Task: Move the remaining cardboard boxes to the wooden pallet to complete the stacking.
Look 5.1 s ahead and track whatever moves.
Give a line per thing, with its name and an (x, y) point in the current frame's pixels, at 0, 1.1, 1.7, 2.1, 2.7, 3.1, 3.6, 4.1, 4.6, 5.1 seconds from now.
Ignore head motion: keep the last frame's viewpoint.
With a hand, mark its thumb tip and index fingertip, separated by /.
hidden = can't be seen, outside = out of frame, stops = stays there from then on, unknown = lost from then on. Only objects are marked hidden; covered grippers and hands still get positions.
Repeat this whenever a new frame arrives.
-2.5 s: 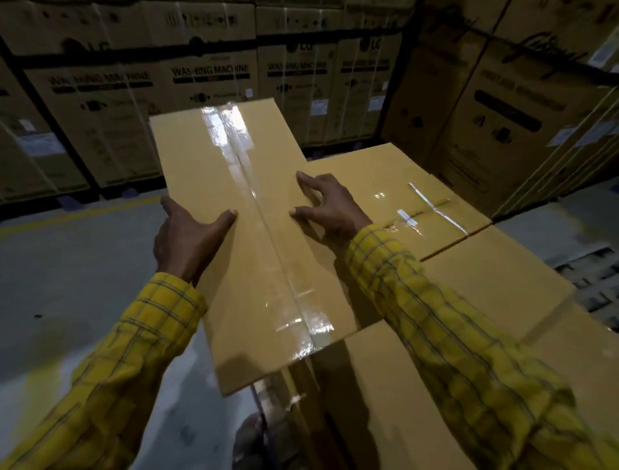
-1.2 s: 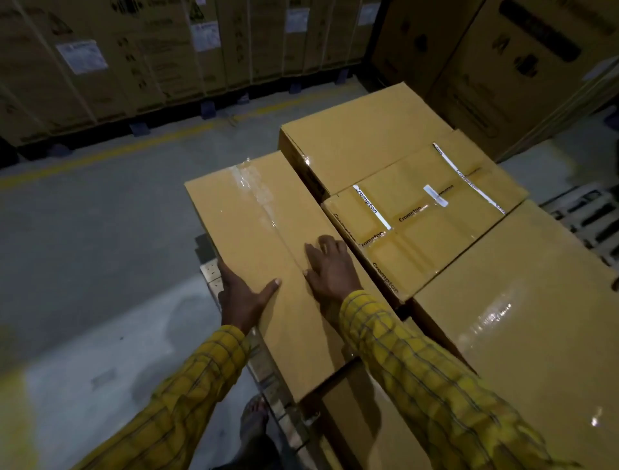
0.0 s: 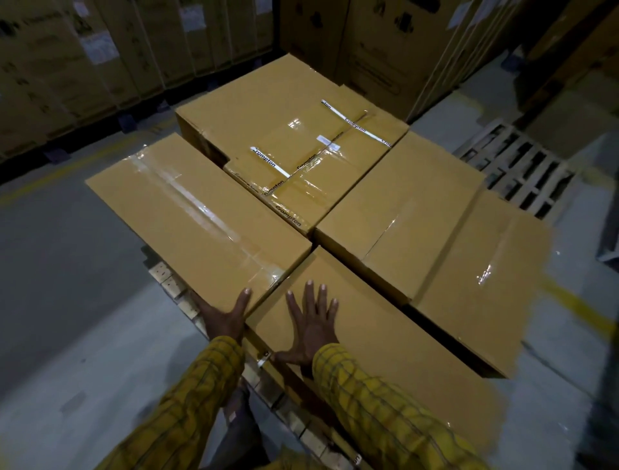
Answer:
plain cardboard box with clear tape: (377, 354) (373, 367) (383, 371) (361, 368) stops
left hand: (250, 288)/(193, 292) (304, 303)/(302, 271) (316, 316)/(315, 278) (418, 403)/(414, 354) (467, 345)/(417, 303) (471, 332)/(420, 316) (478, 340)/(439, 318) (486, 310)/(450, 305) (499, 299)/(459, 298) (498, 305)/(449, 308)
right hand: (275, 361)/(293, 293) (425, 414)/(480, 398) (423, 423)/(484, 398) (442, 443)/(484, 399) (469, 318)/(472, 282) (470, 319)/(458, 278) (488, 306)/(474, 274) (503, 279)/(484, 254) (514, 236)/(500, 210) (520, 250)/(504, 219)

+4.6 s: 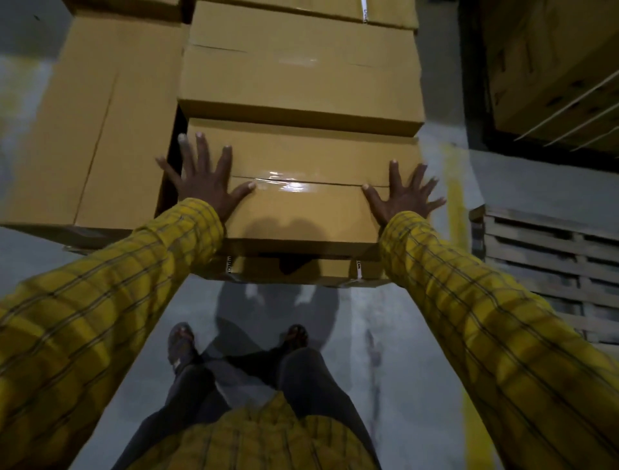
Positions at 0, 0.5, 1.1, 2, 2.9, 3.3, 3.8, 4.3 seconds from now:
plain cardboard box with clear tape: (305, 184) (292, 186) stops
left hand: (253, 183)/(224, 148) (245, 186)/(210, 149) (244, 172)/(197, 116) (217, 77)/(182, 67) (226, 90)/(210, 40) (324, 99)/(316, 69) (369, 102)/(331, 72) (369, 106)/(327, 73)
right hand: (366, 186)/(396, 165) (349, 195)/(383, 169) (318, 159)/(356, 129) (373, 91)/(409, 86) (340, 123)/(371, 98) (330, 136)/(355, 101) (384, 157)/(372, 117) (405, 150)/(386, 114)

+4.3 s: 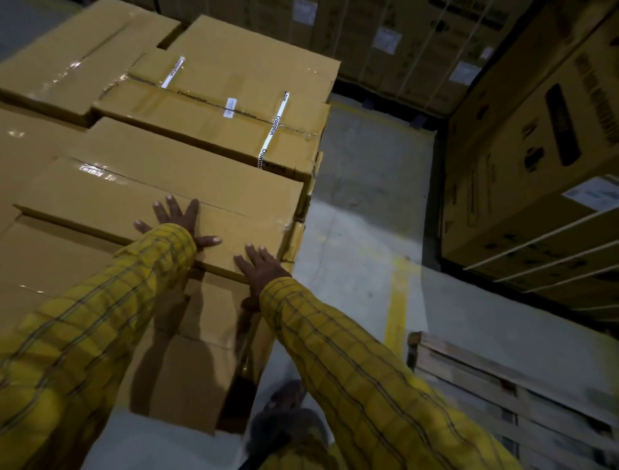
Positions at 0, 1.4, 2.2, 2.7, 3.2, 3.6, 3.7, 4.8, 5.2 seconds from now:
cardboard box with Crompton tape: (221, 109) (221, 109) (228, 119) (230, 121) (228, 119) (232, 114) stops
plain cardboard box with clear tape: (253, 56) (253, 56) (253, 56) (253, 56) (253, 56) (253, 56) (253, 56) (264, 64) (262, 60)
left hand: (223, 243)/(194, 202) (259, 137)/(217, 143) (258, 137)/(218, 146) (253, 153)/(218, 147) (259, 149)/(229, 132) (282, 83)/(261, 73) (280, 80)/(257, 74) (270, 69)/(237, 69) (260, 54)/(229, 70)
right hand: (246, 296)/(239, 254) (264, 144)/(250, 129) (296, 127)/(274, 98) (295, 130)/(273, 100) (293, 130)/(272, 102) (291, 80)/(278, 57) (294, 70)/(283, 49) (291, 61)/(270, 42) (284, 53)/(257, 44)

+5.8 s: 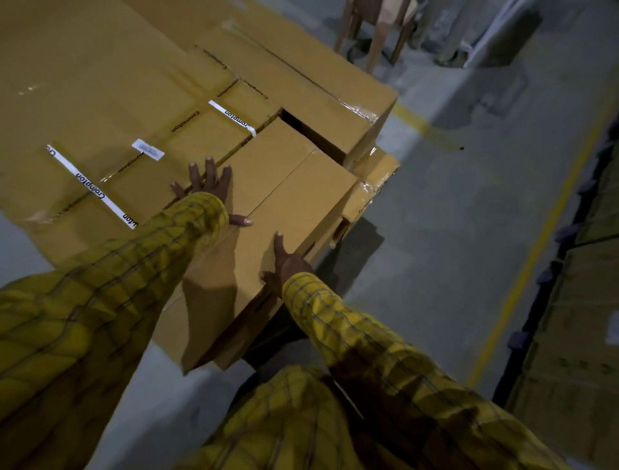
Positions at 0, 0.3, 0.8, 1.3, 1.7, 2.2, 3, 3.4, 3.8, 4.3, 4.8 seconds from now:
left hand: (255, 228)/(226, 171) (256, 224)/(226, 167) (257, 217)/(228, 164) (319, 122)/(280, 103) (305, 116)/(261, 102) (304, 120)/(263, 102) (304, 115)/(265, 105) (302, 123)/(264, 107) (296, 108)/(250, 97) (286, 120)/(245, 102) (287, 109)/(244, 100)
right hand: (263, 275)/(279, 230) (282, 213)/(288, 186) (299, 134)/(298, 103) (317, 105)/(310, 76) (340, 81)/(331, 51) (339, 90)/(326, 50) (340, 96)/(322, 51) (339, 99)/(322, 56) (265, 88)/(244, 60) (233, 90)/(215, 73) (228, 92)/(212, 73)

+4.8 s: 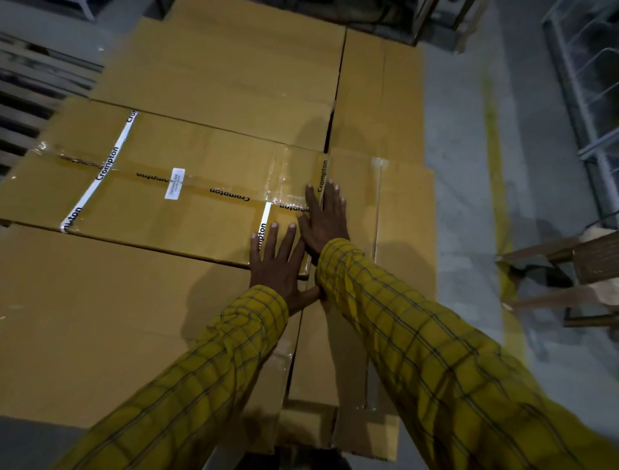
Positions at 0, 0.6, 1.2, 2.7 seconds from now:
left hand: (320, 287)/(301, 234) (319, 289)/(301, 237) (350, 272)/(299, 222) (347, 270)/(302, 217)
right hand: (302, 212)/(312, 185) (301, 212)/(313, 185) (319, 228)/(326, 183) (348, 194)/(300, 151)

